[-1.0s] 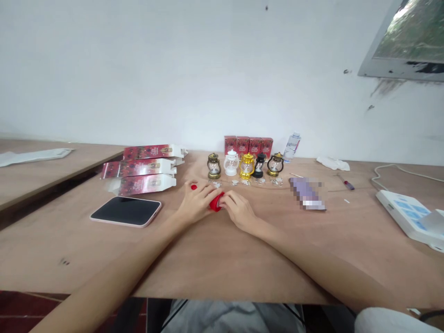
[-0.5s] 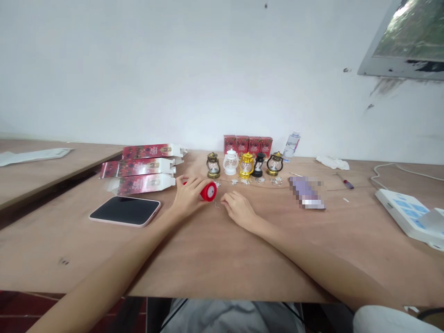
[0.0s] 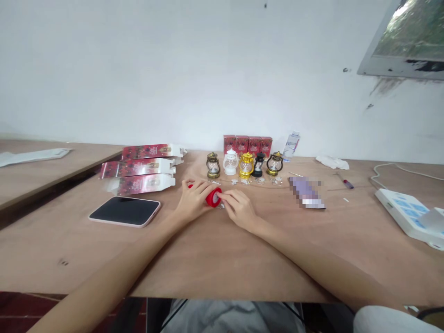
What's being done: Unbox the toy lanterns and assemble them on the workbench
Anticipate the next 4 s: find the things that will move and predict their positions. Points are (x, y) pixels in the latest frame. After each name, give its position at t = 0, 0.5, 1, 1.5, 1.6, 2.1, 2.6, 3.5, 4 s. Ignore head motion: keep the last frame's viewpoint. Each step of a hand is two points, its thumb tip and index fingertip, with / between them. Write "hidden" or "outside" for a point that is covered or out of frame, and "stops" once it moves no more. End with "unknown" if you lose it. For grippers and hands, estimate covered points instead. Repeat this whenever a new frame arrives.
right hand: (225, 200)/(216, 196) (225, 201)/(217, 200) (222, 199)/(221, 203) (226, 197)/(225, 199) (224, 196)/(223, 198) (219, 199)/(217, 200) (219, 200)/(218, 202) (221, 199)/(219, 201) (229, 193)/(228, 190)

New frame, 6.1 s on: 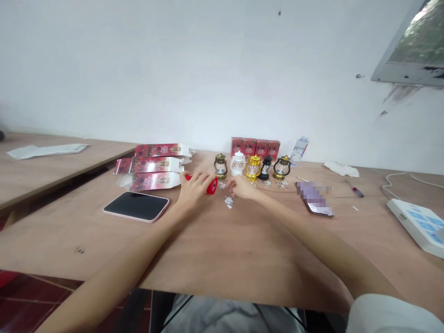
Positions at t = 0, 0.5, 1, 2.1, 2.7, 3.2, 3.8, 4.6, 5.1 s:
red toy lantern: (205, 183) (206, 184) (206, 184) (223, 183) (224, 182) (223, 175) stops
red cardboard lantern box: (237, 145) (237, 145) (237, 145) (237, 145) (237, 145) (237, 145) (237, 146) (262, 103) (246, 187)
left hand: (211, 187)/(216, 176) (210, 188)/(217, 178) (210, 188)/(216, 178) (223, 183)/(222, 188) (227, 184)/(232, 188) (237, 218)/(243, 213) (237, 219)/(240, 217) (231, 207)/(235, 206) (235, 188)/(228, 177)
right hand: (235, 191)/(225, 190) (237, 199)/(232, 193) (232, 206)/(231, 206) (237, 194)/(232, 194) (242, 190)/(239, 189) (251, 152)/(246, 147) (239, 148)/(239, 144) (269, 110)/(273, 90) (270, 192)/(270, 178)

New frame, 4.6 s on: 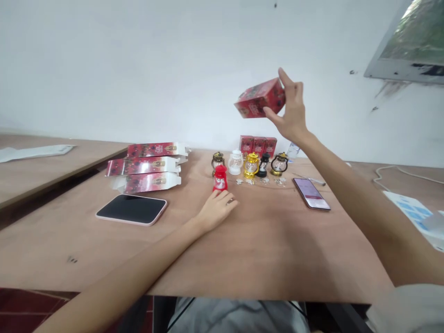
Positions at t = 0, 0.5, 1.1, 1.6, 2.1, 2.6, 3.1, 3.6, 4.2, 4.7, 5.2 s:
red cardboard lantern box: (261, 99) (247, 185) (243, 191) (241, 189) (241, 190) (243, 195) (243, 196) (237, 189) (238, 188) (241, 193) (243, 191)
left hand: (231, 205)/(236, 204) (237, 186)/(228, 175) (233, 191)/(225, 179) (230, 188)/(221, 178) (233, 191)/(223, 176) (234, 194)/(224, 178) (233, 193)/(224, 177) (225, 184)/(220, 180) (228, 186)/(220, 178) (234, 194)/(222, 176) (234, 195)/(222, 177)
right hand: (268, 106)/(272, 85) (271, 188)/(270, 175) (268, 196)/(267, 185) (269, 196)/(266, 184) (266, 199)/(266, 185) (262, 206)/(266, 189) (266, 208)/(266, 194) (268, 198)/(265, 200) (265, 197)/(262, 199) (260, 205)/(257, 203) (261, 202)/(258, 200)

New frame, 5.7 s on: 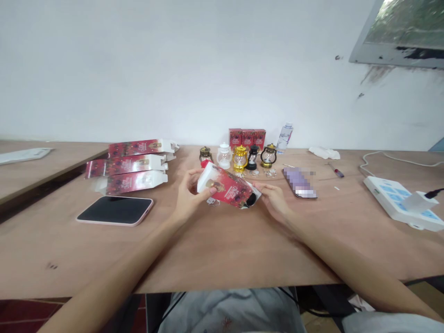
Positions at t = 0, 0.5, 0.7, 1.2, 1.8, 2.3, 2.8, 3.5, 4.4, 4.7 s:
red cardboard lantern box: (226, 186) (219, 181) (220, 181) (192, 162) (183, 172) (185, 177) (198, 182) (189, 181) (170, 180) (121, 180)
black toy lantern: (250, 198) (248, 191) (250, 190) (251, 174) (235, 180) (228, 190) stops
left hand: (217, 189)/(204, 173) (209, 180)/(197, 171) (208, 178)/(195, 170) (192, 173)/(164, 155) (204, 189)/(185, 166) (209, 191)/(200, 173) (213, 194)/(200, 171) (205, 187)/(200, 163) (183, 182)/(189, 173) (133, 178)/(138, 169)
right hand: (255, 185)/(254, 185) (245, 196)/(245, 184) (248, 191)/(249, 182) (264, 171)/(264, 164) (238, 173)/(233, 164) (218, 194)/(212, 180) (219, 197)/(230, 190) (233, 177)/(216, 169) (230, 177)/(223, 165) (231, 176)/(225, 166)

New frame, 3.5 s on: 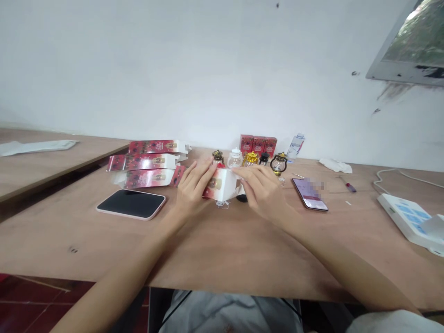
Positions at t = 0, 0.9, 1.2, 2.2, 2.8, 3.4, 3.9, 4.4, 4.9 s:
red cardboard lantern box: (210, 181) (190, 179) (142, 175) (122, 192) (126, 190) stops
black toy lantern: (243, 191) (243, 191) (243, 191) (245, 186) (245, 193) (237, 189) (240, 194) (225, 200) (218, 188)
thin wire lantern handle: hidden hidden hidden hidden hidden (255, 193) (254, 200) (248, 205) (250, 201)
left hand: (218, 189)/(218, 165) (198, 182)/(205, 174) (152, 175)/(157, 166) (171, 189)/(173, 176) (243, 208)/(242, 187) (236, 200)/(229, 183) (233, 199)/(227, 189) (217, 188)/(217, 189) (210, 180)/(208, 180)
right hand: (248, 182)/(232, 172) (246, 181)/(239, 169) (247, 180)/(241, 170) (249, 199)/(247, 181) (249, 202)/(254, 189) (260, 204)/(259, 204) (249, 215)/(249, 213) (250, 199)/(250, 205) (255, 193)/(254, 200)

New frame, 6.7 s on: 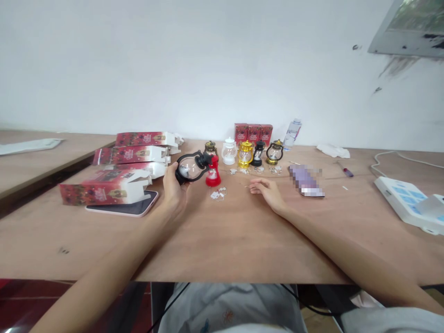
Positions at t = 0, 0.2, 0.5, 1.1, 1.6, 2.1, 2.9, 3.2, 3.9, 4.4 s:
black toy lantern: (191, 166) (194, 165) (199, 162) (205, 162) (203, 177) (228, 203) (218, 188) (221, 191) (225, 197) (226, 197)
thin wire lantern handle: (250, 186) (246, 189) (239, 194) (236, 196) (235, 195) (235, 195) (235, 195) (235, 195) hidden hidden
right hand: (253, 183)/(250, 183) (246, 195)/(240, 192) (240, 198)/(237, 199) (237, 200)/(232, 200) (242, 194)/(239, 189) (234, 209)/(232, 204) (239, 191)/(238, 193) (240, 189)/(237, 185) (233, 203)/(232, 198) (234, 201)/(233, 201)

